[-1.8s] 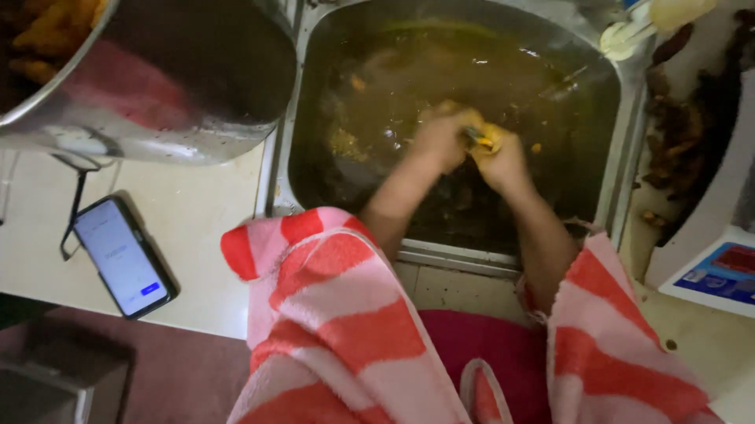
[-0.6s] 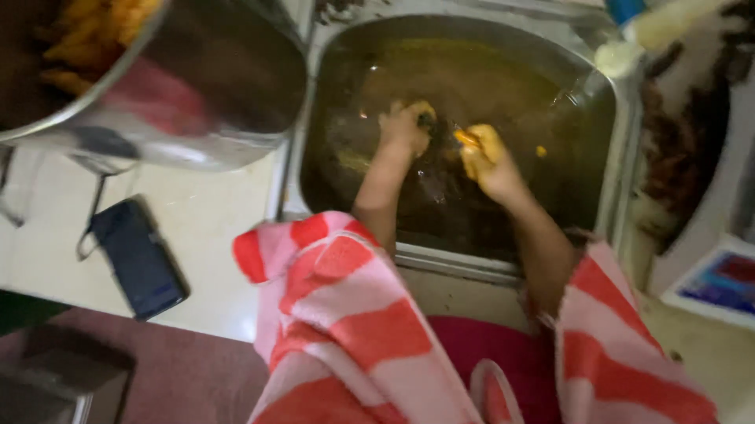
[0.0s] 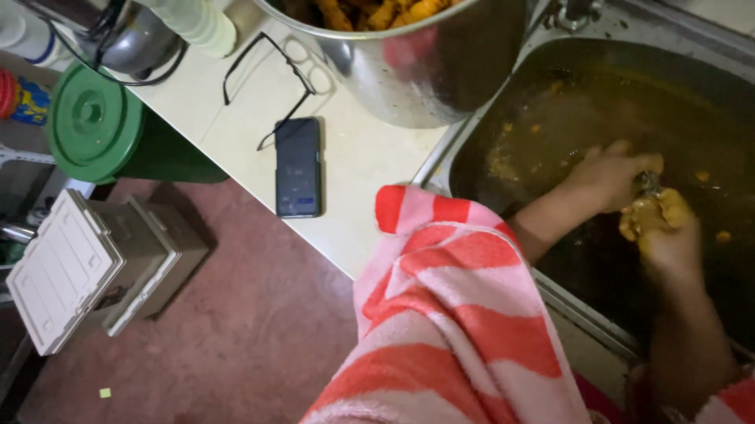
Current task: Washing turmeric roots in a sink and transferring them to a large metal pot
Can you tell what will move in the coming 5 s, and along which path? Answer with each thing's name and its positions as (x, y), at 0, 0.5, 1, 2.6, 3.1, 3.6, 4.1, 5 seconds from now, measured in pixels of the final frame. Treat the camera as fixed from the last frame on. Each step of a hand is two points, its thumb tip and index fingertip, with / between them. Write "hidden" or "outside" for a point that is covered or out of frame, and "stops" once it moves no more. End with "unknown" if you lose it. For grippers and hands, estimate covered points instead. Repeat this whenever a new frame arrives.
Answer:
steel wool scrubber: (646, 184) (664, 190) hidden hidden hidden (638, 203) (677, 200) hidden
left hand: (629, 197)/(657, 176) (646, 198)/(688, 171) (664, 188)/(704, 174) (689, 236)/(730, 210) (595, 168)/(606, 154) (640, 225)/(652, 193) (655, 201)/(688, 193) (579, 170)/(596, 157)
right hand: (635, 204)/(639, 200) (659, 195)/(661, 181) (660, 227)/(669, 198) unknown

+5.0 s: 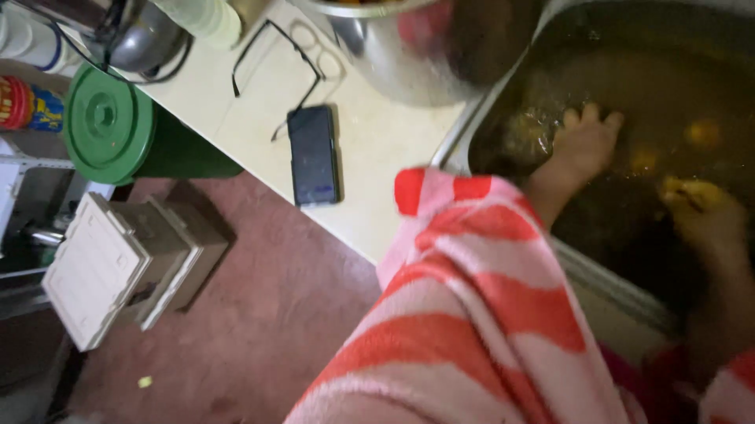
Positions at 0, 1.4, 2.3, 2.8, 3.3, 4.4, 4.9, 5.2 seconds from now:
small orange turmeric root: (677, 188) hidden hidden (728, 179) (699, 175) (663, 182) (679, 164) (679, 163)
steel wool scrubber: hidden (689, 174) (710, 185) (673, 165) (637, 144) (679, 158) (645, 123) (666, 167)
left hand: (603, 141)/(621, 125) (679, 198)/(691, 157) (698, 195)/(720, 164) (679, 184)/(695, 175) (616, 155)/(642, 142) (666, 166)/(689, 150) (641, 138)/(658, 109) (643, 163)/(672, 156)
right hand: (666, 189)/(669, 191) (678, 180)/(674, 173) (693, 197)/(694, 169) (704, 181)/(697, 159) (708, 174)/(704, 156) (669, 174)/(684, 148) (678, 171)/(678, 153) (667, 175)/(675, 156)

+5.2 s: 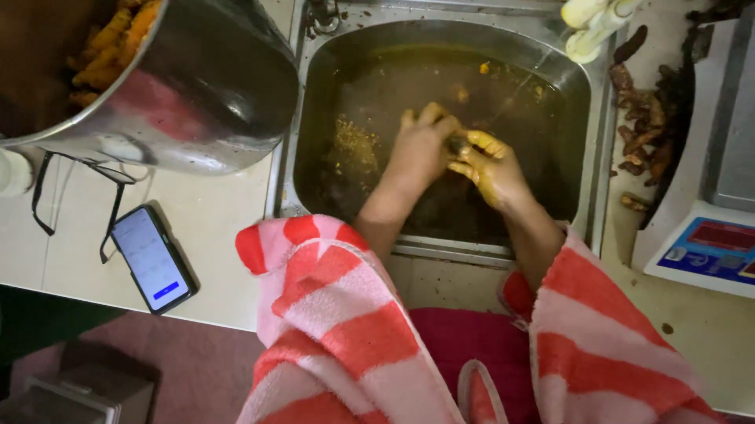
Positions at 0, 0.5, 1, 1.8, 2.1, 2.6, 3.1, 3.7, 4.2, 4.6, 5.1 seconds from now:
small orange turmeric root: (459, 138) (462, 136) (469, 166) hidden hidden (466, 139) (475, 135) (461, 147) (468, 141) hidden hidden
steel wool scrubber: (455, 144) (438, 126) (452, 134) (471, 145) (458, 139) (436, 129) (447, 140) (425, 145) (417, 163) (409, 182) (409, 182)
left hand: (441, 147)/(453, 134) (433, 141)/(437, 118) (451, 157)/(467, 144) (455, 155)/(467, 139) (450, 144)/(462, 136) (433, 138)/(436, 119) (434, 147)/(446, 131) (416, 160)/(424, 147) (469, 143)/(456, 123) (262, 67)/(243, 42) (411, 77)/(410, 66)
right hand: (463, 149)/(461, 133) (471, 135)/(462, 128) (469, 142)/(459, 144) (466, 141)/(460, 146) (472, 138)/(462, 139) (463, 141)/(458, 137) (476, 134)/(475, 126) (453, 153)/(457, 138) (466, 161)/(469, 136) (485, 61)/(473, 73) (500, 21)/(484, 48)

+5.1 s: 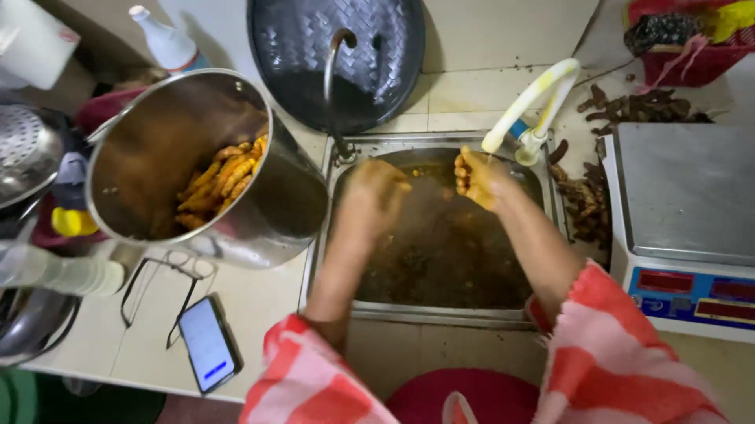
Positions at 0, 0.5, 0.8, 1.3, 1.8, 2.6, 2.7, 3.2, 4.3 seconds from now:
left hand: (404, 187)/(402, 181) (472, 206)/(474, 208) (489, 189)/(493, 198) (490, 169)/(492, 186) (522, 161)/(497, 142) (453, 221)/(453, 199) (443, 240)/(444, 220) (440, 272)/(445, 252) (456, 287)/(454, 271)
right hand: (464, 148)/(457, 164) (494, 126)/(500, 116) (497, 128)/(501, 124) (488, 136)/(498, 131) (479, 136)/(475, 128) (472, 176)/(467, 174) (488, 158)/(483, 154) (517, 143)/(511, 107) (503, 170)/(500, 144)

